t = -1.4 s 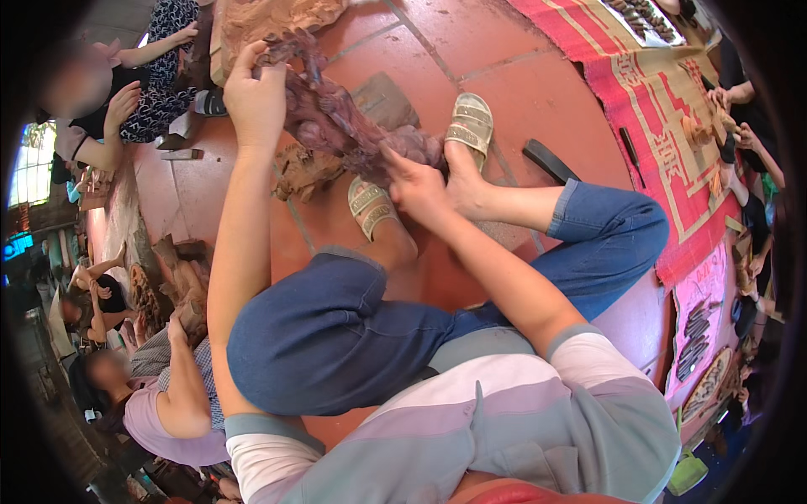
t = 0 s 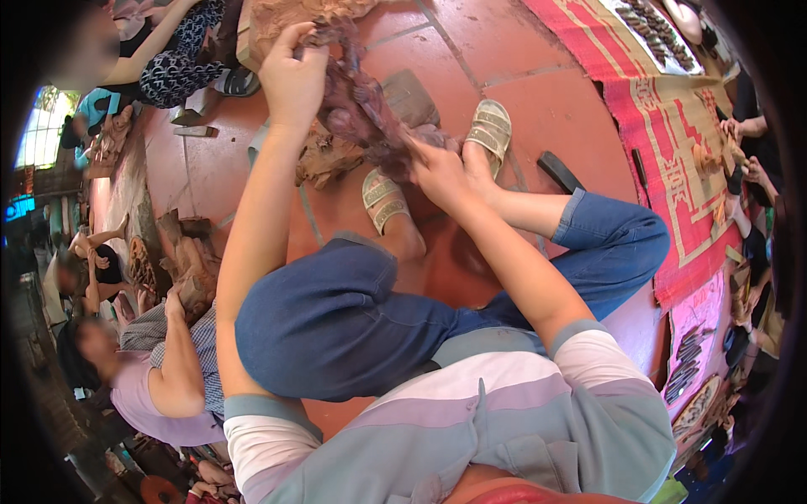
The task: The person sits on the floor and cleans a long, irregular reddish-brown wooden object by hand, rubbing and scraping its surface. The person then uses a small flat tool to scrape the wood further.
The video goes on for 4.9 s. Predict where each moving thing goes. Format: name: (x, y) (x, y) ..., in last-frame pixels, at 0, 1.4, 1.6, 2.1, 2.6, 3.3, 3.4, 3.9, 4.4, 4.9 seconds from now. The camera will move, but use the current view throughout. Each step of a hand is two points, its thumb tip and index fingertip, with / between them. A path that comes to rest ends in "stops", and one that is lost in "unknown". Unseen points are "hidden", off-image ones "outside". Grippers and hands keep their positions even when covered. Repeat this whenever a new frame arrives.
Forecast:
small thin flat scraping tool: (406, 131) (426, 282) (426, 277) (438, 250) (441, 248) (442, 255) (443, 256) (443, 259) (442, 251) (442, 250)
left hand: (320, 41)/(315, 31) (413, 278)/(413, 271) (421, 271)/(423, 271) (431, 250)/(433, 247) (438, 250)/(438, 247) (436, 261)/(438, 256) (437, 262)/(439, 258) (438, 261)/(438, 260) (437, 253)/(438, 248) (437, 253)/(437, 249)
right hand: (417, 158)/(403, 145) (429, 285)/(421, 276) (435, 277)/(427, 269) (441, 251)/(441, 245) (444, 252)/(445, 249) (449, 251)/(444, 254) (449, 251)/(446, 257) (446, 257)/(444, 257) (446, 253)/(443, 249) (445, 253)/(440, 250)

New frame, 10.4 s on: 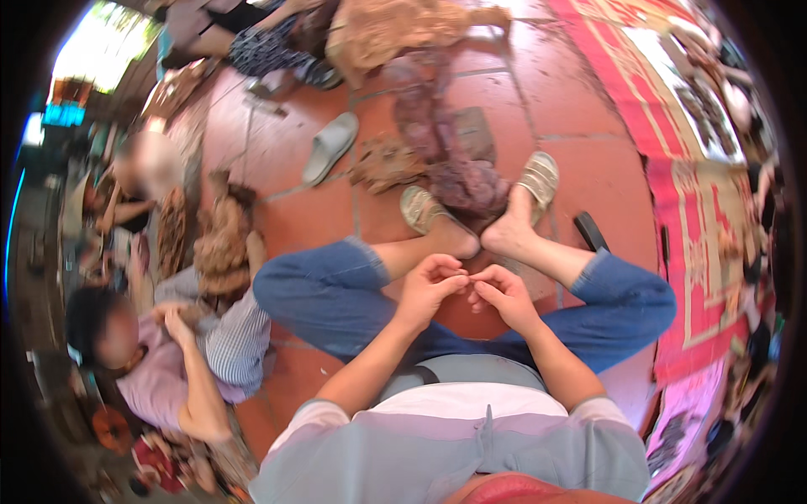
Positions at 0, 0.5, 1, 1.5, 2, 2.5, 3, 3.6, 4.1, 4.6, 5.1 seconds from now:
reddish-brown carved wooden statue: (438, 139) (438, 139) (438, 139) (453, 156) (484, 162) (478, 163) stops
small thin flat scraping tool: (468, 280) (451, 298) (545, 268) (498, 213) (496, 205) (481, 192) (540, 221) (513, 201) (491, 199) (493, 191) (493, 204)
left hand: (464, 279)/(460, 266) (437, 297)/(440, 291) (444, 81)/(437, 22) (462, 94)/(460, 67) (486, 126)/(503, 82) (500, 115)/(503, 96) (495, 111)/(497, 96) stops
right hand: (480, 285)/(474, 281) (467, 303)/(463, 300) (551, 278)/(548, 273) (511, 230)/(514, 223) (501, 224)/(502, 222) (501, 209)/(502, 206) (529, 223)/(535, 226) (514, 213)/(518, 215) (500, 213)/(503, 214) (506, 209)/(511, 208) (494, 217)/(499, 217)

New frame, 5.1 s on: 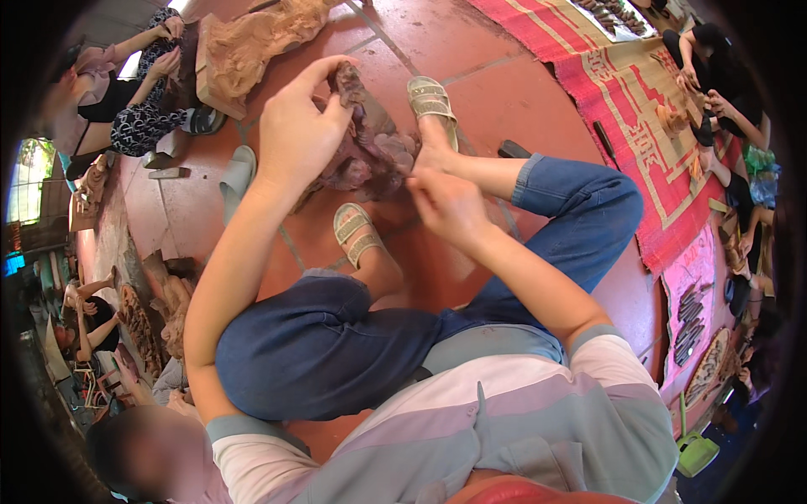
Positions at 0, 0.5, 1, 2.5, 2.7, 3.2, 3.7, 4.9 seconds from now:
reddish-brown carved wooden statue: (363, 146) (361, 139) (299, 134) (294, 154) (296, 153) (302, 147) (301, 145) (317, 150)
small thin flat scraping tool: (403, 175) (392, 158) (336, 134) (342, 161) (345, 157) (360, 147) (353, 157) (365, 162)
left hand: (354, 85)/(352, 69) (349, 85)/(346, 46) (237, 82)/(238, 85) (213, 114)/(219, 120) (217, 111)/(221, 121) (231, 96)/(228, 107) (233, 92)/(233, 103) (277, 85)/(254, 85)
right hand: (410, 188)/(414, 185) (407, 176)/(413, 173) (364, 155)/(354, 146) (355, 166)/(355, 161) (352, 160)/(355, 154) (369, 150)/(371, 148) (363, 159)/(364, 158) (375, 164)/(375, 164)

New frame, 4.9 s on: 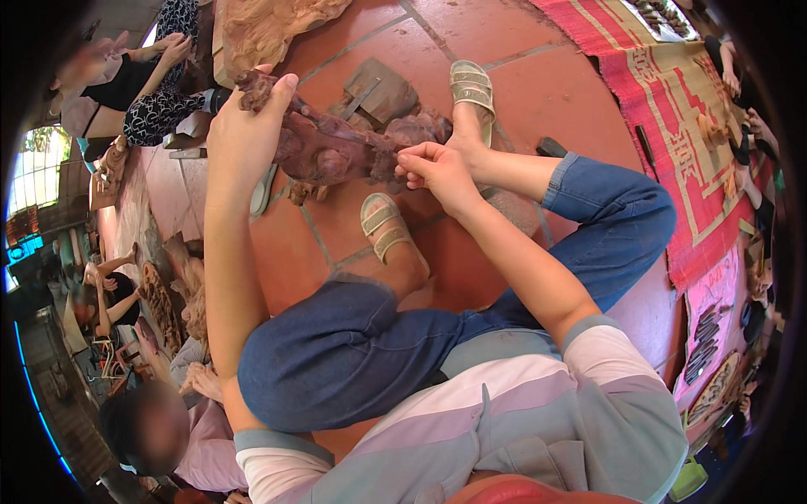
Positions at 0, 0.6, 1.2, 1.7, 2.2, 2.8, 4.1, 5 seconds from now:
reddish-brown carved wooden statue: (340, 146) (344, 142) (352, 139) (362, 139) (353, 143) (353, 143) (339, 137) (328, 145)
left hand: (293, 77)/(268, 74) (288, 73)/(269, 73) (302, 65)/(277, 65) (315, 61)/(289, 59) (310, 68)/(280, 65) (296, 70)/(273, 72) (271, 69)/(259, 74) (251, 81)/(252, 83)
right hand: (404, 158)/(403, 157) (412, 148)/(412, 151) (404, 149)/(406, 150) (410, 152)/(411, 155) (410, 149)/(412, 151) (407, 149)/(408, 151) (405, 148)/(402, 140) (411, 160)/(413, 159)

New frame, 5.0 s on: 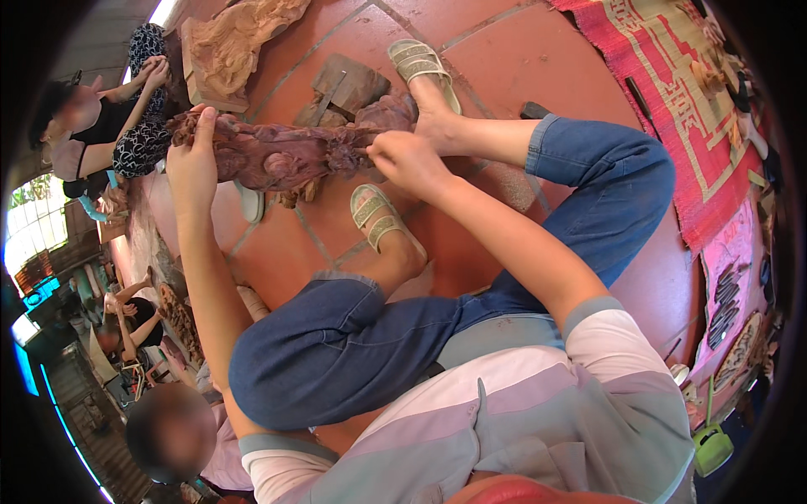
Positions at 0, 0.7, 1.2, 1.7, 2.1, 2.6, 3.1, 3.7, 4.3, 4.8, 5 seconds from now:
right hand: (381, 151)/(383, 149) (366, 159)/(368, 154) (369, 160)/(369, 153) (375, 160)/(372, 159) (374, 161)/(370, 158) (371, 162)/(369, 156) (374, 164)/(372, 159) (366, 159)/(367, 161) (369, 163)/(371, 163) (368, 160)/(371, 160) (379, 172)/(380, 173)

